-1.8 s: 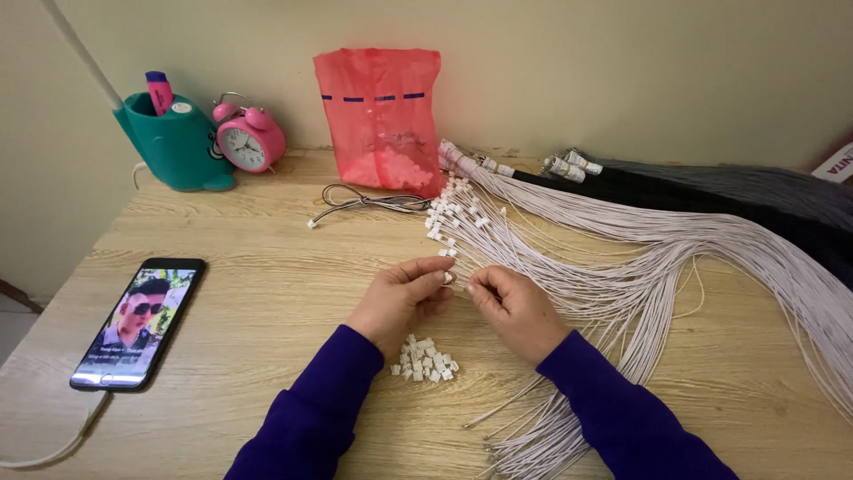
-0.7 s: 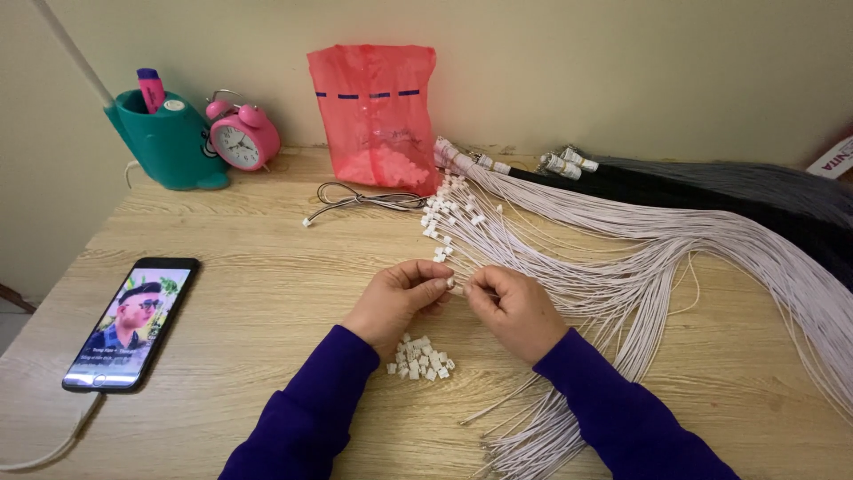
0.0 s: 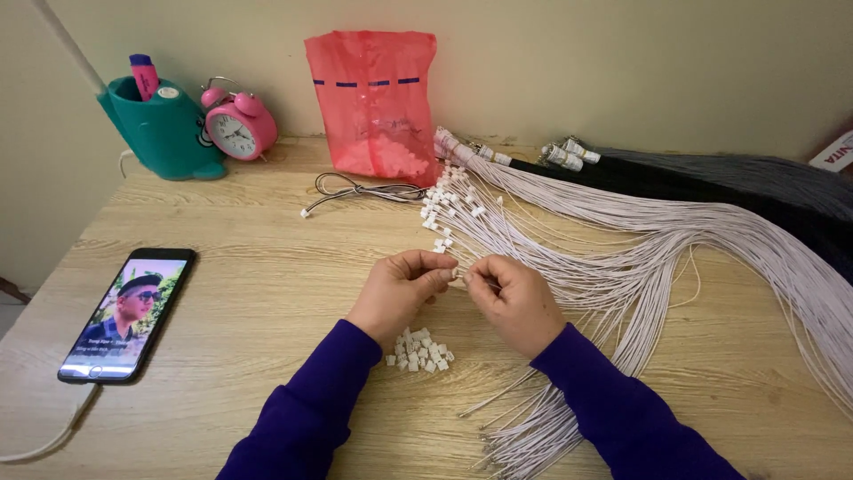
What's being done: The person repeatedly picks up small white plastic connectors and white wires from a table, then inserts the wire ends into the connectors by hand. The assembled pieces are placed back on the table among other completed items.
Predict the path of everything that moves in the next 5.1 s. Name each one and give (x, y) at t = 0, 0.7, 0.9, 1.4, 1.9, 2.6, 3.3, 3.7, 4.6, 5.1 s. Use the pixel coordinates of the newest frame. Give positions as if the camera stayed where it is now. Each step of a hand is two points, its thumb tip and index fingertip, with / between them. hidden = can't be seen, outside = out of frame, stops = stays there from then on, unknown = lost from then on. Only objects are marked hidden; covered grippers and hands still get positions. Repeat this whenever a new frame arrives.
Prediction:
small white plastic connector: (454, 273) (444, 281) (441, 284) (433, 290) (433, 290) hidden hidden hidden hidden hidden
thin white wire: (464, 276) (478, 286) (477, 288) (474, 298) hidden hidden hidden hidden hidden hidden
thin white wire: hidden hidden (470, 408) (477, 362) (477, 307) (470, 298) (470, 305) (470, 306) (469, 307) (473, 298)
left hand: (450, 276)/(451, 265) (438, 278)/(443, 266) (432, 281)/(440, 274) (416, 303)/(421, 291) (455, 375)/(451, 350) (451, 304)/(456, 287) (456, 314)/(458, 292) (455, 310)/(459, 288) (459, 311)/(463, 291) (446, 295)/(452, 279)
right hand: (471, 277)/(471, 285) (471, 358)/(471, 343) (480, 402)/(490, 402) (484, 373)/(487, 370) (487, 316)/(482, 316) (485, 302)/(482, 304) (479, 309)/(483, 314) (485, 304)/(485, 312) (475, 306)/(481, 316) (485, 317)/(484, 299)

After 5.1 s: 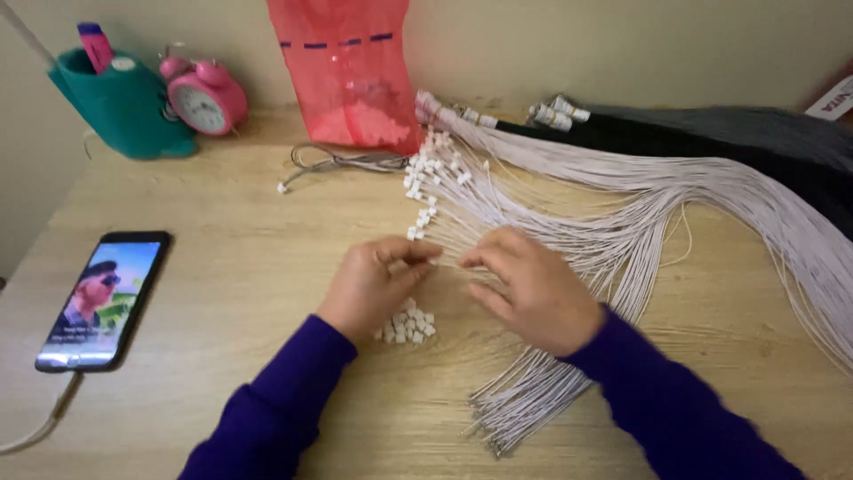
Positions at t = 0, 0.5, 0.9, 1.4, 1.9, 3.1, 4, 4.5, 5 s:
thin white wire: hidden (487, 387) (489, 337) (456, 276) (455, 284) (470, 264) stops
left hand: (432, 266)/(437, 249) (395, 243)/(404, 234) (391, 245)/(399, 232) (441, 316)/(435, 298) (429, 285)/(429, 278) (454, 264)/(454, 255) (442, 263)/(445, 246) stops
right hand: (471, 286)/(470, 268) (493, 383)/(497, 374) (496, 341)/(502, 337) (464, 283)/(463, 281) (464, 283)/(466, 289) (474, 266)/(472, 261) (476, 264)/(474, 267) stops

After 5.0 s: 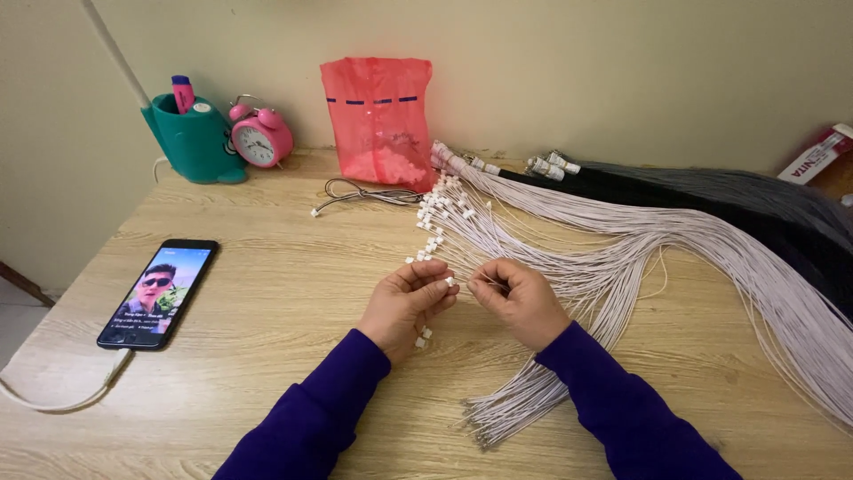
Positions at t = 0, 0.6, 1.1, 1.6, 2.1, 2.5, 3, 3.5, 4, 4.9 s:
small white plastic connector: (449, 281) (456, 285) (428, 273) (426, 283) (426, 283) hidden hidden hidden hidden hidden
small white plastic connector: hidden hidden hidden hidden hidden (434, 280) (445, 282) (448, 281) (453, 276) (428, 279)
thin white wire: hidden hidden hidden (452, 301) (454, 295) (457, 291) (461, 287) (463, 286) (466, 280) (460, 290)
left hand: (446, 284)/(443, 267) (454, 289)/(450, 273) (425, 276)/(428, 264) (431, 313)/(411, 304) (426, 309)/(421, 306) (432, 267)/(442, 272) (440, 271)/(448, 277) (445, 272)/(448, 276) (450, 277)/(452, 271) (426, 274)/(428, 264)
right hand: (471, 284)/(472, 284) (469, 288)/(468, 287) (469, 281)/(465, 278) (455, 306)/(458, 305) (462, 294)/(460, 300) (465, 293)/(463, 292) (470, 286)/(468, 294) (473, 288)/(475, 298) (472, 282)/(472, 283) (484, 365)/(481, 350)

